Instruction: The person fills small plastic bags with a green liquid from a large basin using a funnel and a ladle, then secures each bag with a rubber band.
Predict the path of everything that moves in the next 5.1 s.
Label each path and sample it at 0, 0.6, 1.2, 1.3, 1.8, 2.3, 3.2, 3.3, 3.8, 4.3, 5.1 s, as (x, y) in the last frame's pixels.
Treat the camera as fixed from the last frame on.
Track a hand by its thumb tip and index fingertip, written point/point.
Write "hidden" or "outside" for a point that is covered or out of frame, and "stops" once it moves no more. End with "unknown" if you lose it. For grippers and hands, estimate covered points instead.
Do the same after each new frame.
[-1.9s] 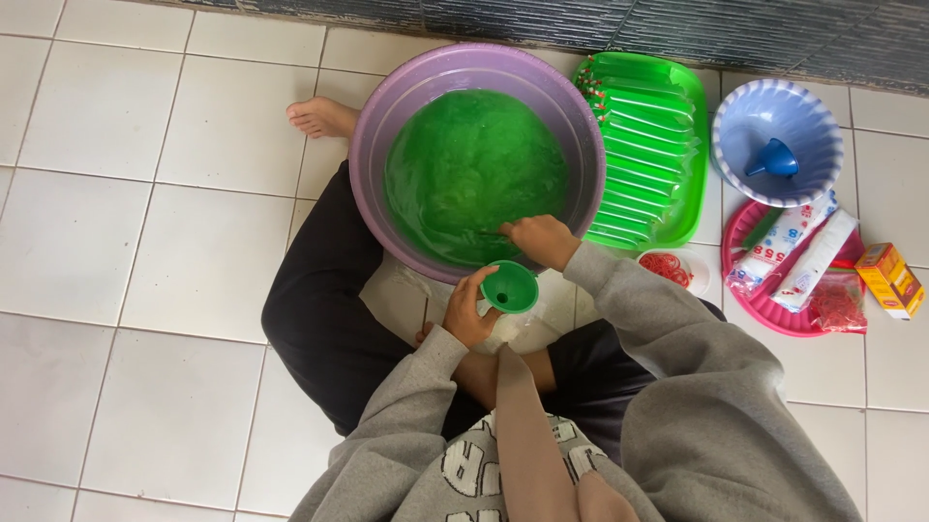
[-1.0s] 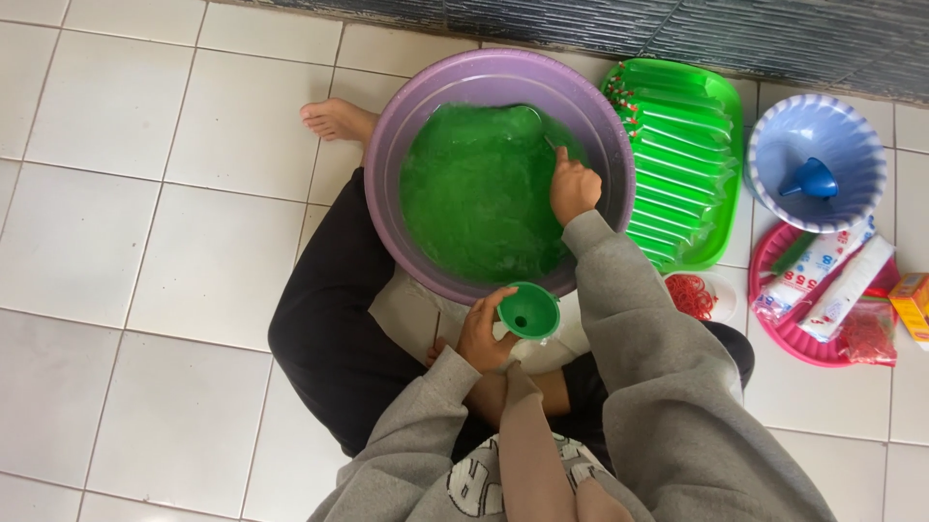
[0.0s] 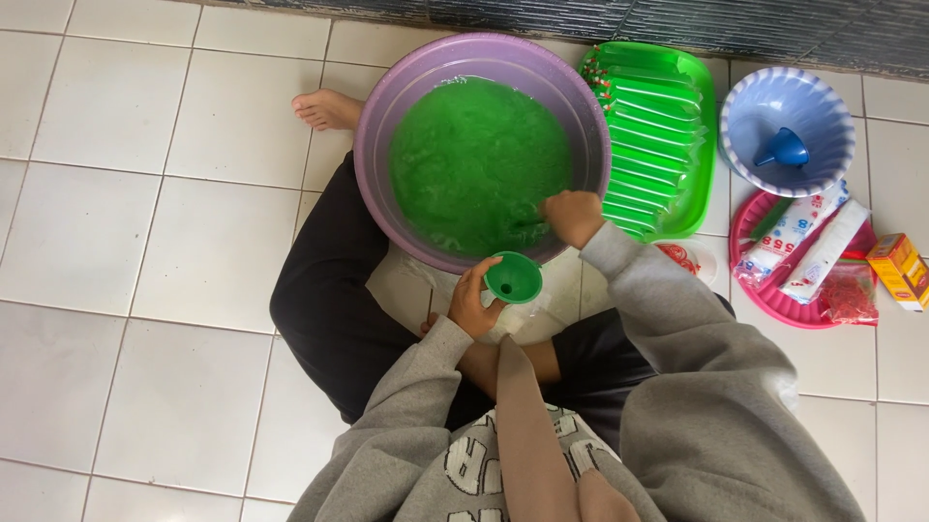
green plastic funnel: (512, 278) (514, 280) (515, 280) (515, 281) (515, 282) (520, 286) stops
metal ladle: (520, 218) (533, 124) (459, 147) (454, 181) (526, 226) (538, 134) (514, 121) (523, 123) (538, 214) (444, 215) (541, 157)
left hand: (512, 295)/(498, 258) (508, 293)/(498, 259) (506, 294)/(499, 262) (507, 293)/(499, 261) (512, 297)/(501, 262) (514, 300)/(510, 268) stops
right hand: (554, 212)/(554, 222) (558, 137)/(557, 143) (488, 179)/(472, 167) (489, 192)/(472, 182) (558, 222)/(558, 233) (574, 159)/(574, 160) (545, 154)/(532, 133) (552, 159)/(543, 139) (565, 217)/(562, 230) (452, 223)/(452, 225) (563, 177)/(556, 168)

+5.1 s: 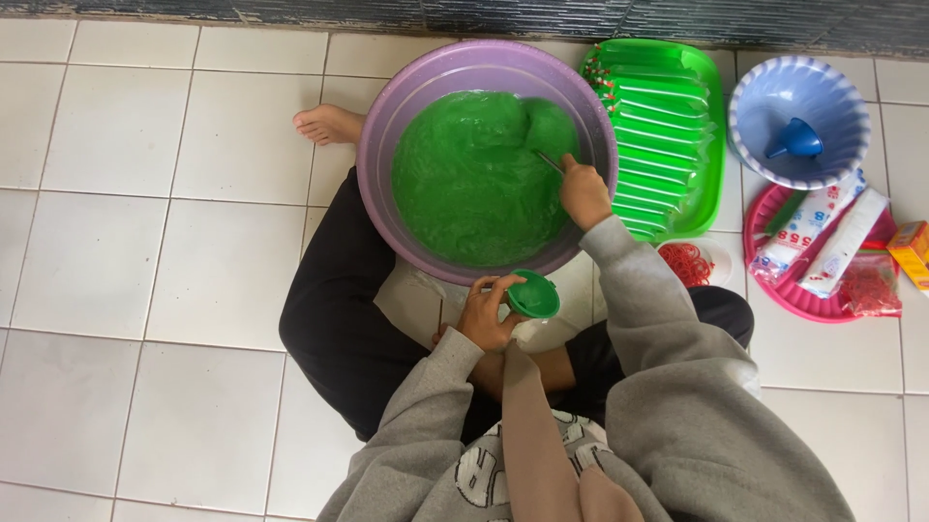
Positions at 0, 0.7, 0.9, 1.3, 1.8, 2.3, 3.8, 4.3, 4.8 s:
metal ladle: (547, 160) (532, 148) (517, 125) (456, 149) (501, 230) (566, 160) (475, 135) (477, 182) (480, 233)
right hand: (570, 178)/(563, 169) (558, 165)/(547, 156) (526, 157)/(515, 145) (480, 170)/(466, 163) (525, 226)/(516, 231) (603, 162)/(607, 160) (496, 152)/(491, 140) (557, 179)/(559, 185) (508, 224)/(516, 239)

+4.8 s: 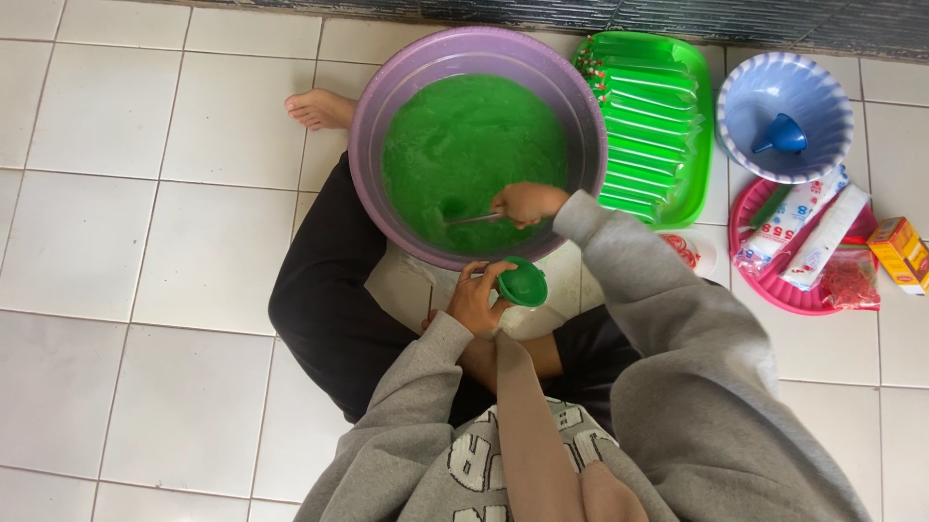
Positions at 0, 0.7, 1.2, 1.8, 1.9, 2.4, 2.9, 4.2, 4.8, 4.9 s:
green plastic funnel: (521, 283) (520, 281) (523, 286) (520, 286) (521, 284) (519, 279) (520, 279) (517, 278) (499, 255) (497, 249)
metal ladle: (473, 219) (504, 122) (523, 148) (454, 158) (450, 176) (510, 212) (551, 128) (539, 163) (546, 182) (545, 184)
left hand: (513, 300)/(514, 267) (509, 299)/(511, 265) (512, 303)/(514, 268) (510, 297)/(512, 263) (511, 298)/(513, 263) (513, 297)/(510, 262) (511, 296)/(510, 263) (512, 298)/(504, 252) (505, 276)/(475, 228) (503, 272)/(470, 223)
right hand: (501, 210)/(509, 226) (502, 156)/(497, 146) (505, 187)/(512, 184) (453, 181)/(464, 182) (454, 192)/(465, 187) (533, 213)/(533, 199) (590, 125)/(582, 116) (554, 168)/(566, 150) (596, 176)/(610, 162) (601, 176)/(613, 167)

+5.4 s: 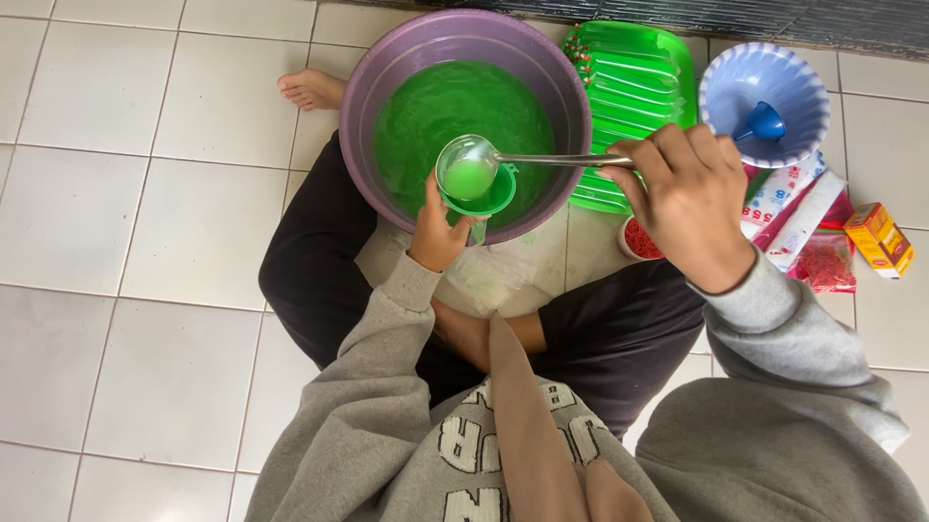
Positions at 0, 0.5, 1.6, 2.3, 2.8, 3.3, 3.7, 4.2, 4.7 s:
green plastic funnel: (483, 196) (460, 179) (459, 184) (477, 195) (470, 190) (469, 188) (468, 187) (456, 177) (456, 175)
metal ladle: (530, 160) (563, 100) (556, 160) (545, 159) (539, 165) (540, 154) (536, 152) (572, 147) (567, 149)
narrow clear plastic bag: (478, 232) (462, 239) (454, 240) (471, 247) (472, 241) (470, 239) (469, 239) stops
left hand: (479, 212)/(445, 164) (455, 199)/(425, 146) (467, 206)/(434, 146) (483, 214)/(456, 156) (480, 206)/(447, 142) (479, 205)/(444, 142) (478, 205)/(445, 143) (467, 204)/(428, 144) (468, 203)/(425, 139)
right hand: (597, 161)/(623, 148) (651, 136)/(673, 134) (598, 165)/(605, 162) (604, 156)/(613, 149) (605, 169)/(619, 156) (617, 162)/(626, 149) (613, 162)/(625, 150) (629, 161)/(645, 150) (609, 169)/(617, 160)

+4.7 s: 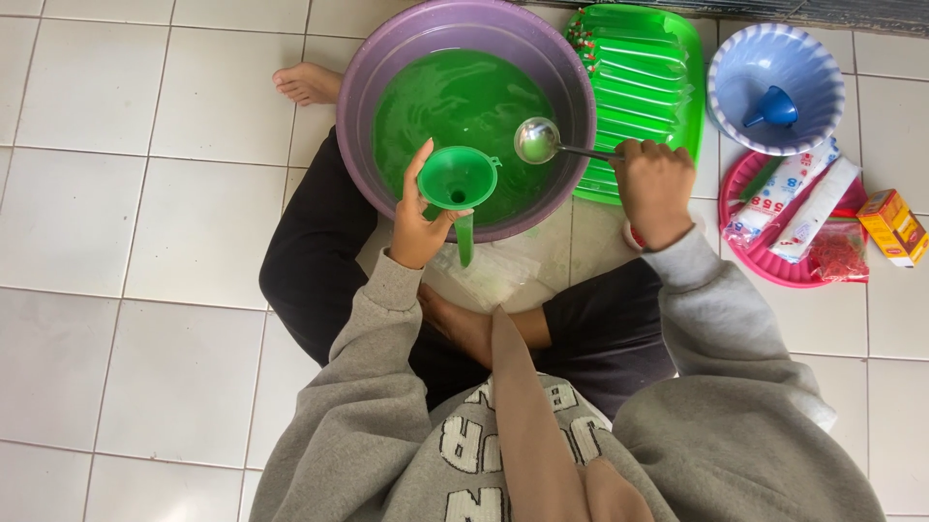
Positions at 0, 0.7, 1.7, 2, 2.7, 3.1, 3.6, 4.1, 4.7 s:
green plastic funnel: (457, 177) (461, 177) (525, 240) (546, 262) (547, 258) (571, 237) (580, 259) hidden hidden
metal ladle: (572, 149) (546, 151) (638, 214) (573, 235) (556, 281) stops
narrow clear plastic bag: (464, 239) (467, 241) hidden hidden hidden (544, 255) (548, 251) (558, 238) (540, 238)
left hand: (470, 205)/(424, 140) (473, 201)/(433, 140) (527, 238)/(526, 231) (549, 255)/(553, 248) (545, 253)/(548, 247) (554, 251)/(556, 250) (561, 238)/(557, 229) (570, 230)/(566, 203) (550, 229)/(556, 223)
right hand: (615, 163)/(623, 155) (620, 171)/(639, 165) (610, 268)/(615, 266) (554, 307)/(554, 304) (582, 265)/(581, 255) (616, 242)/(611, 243) (583, 247)/(591, 240) (548, 235)/(555, 224) (550, 225)/(543, 220)

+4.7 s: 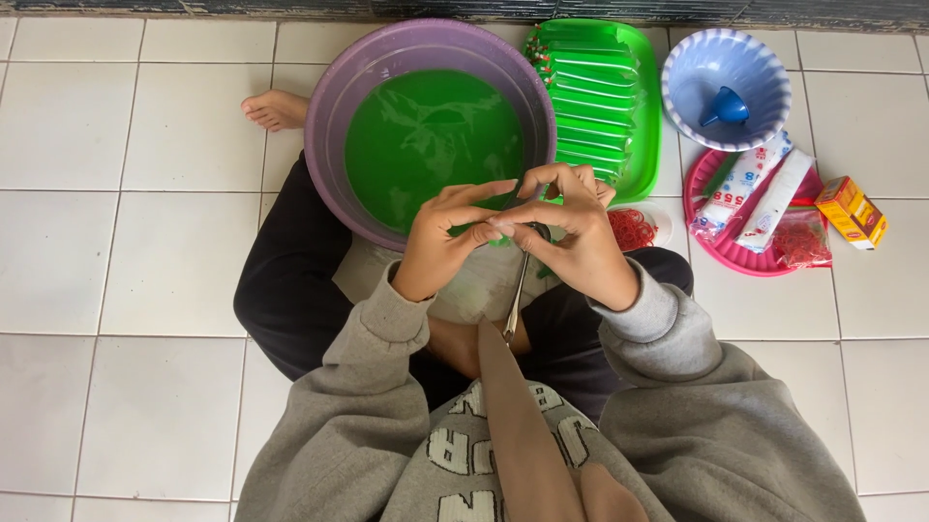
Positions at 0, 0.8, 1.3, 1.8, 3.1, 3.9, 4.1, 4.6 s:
narrow clear plastic bag: (498, 233) (503, 258) (507, 279) (504, 279) (503, 284) (569, 282) (570, 265) (571, 270)
left hand: (506, 224)/(513, 218) (514, 235)/(510, 245) (499, 244)/(489, 258) (492, 236)/(488, 261) (496, 226)/(481, 252) (600, 277)/(592, 278) (590, 241)/(577, 242) (582, 232)/(574, 234)
right hand: (505, 220)/(497, 215) (481, 261)/(508, 234) (519, 254)/(491, 253) (510, 247)/(476, 257) (501, 268)/(490, 270) (592, 249)/(594, 244) (599, 241)/(598, 235) (610, 233)/(615, 231)

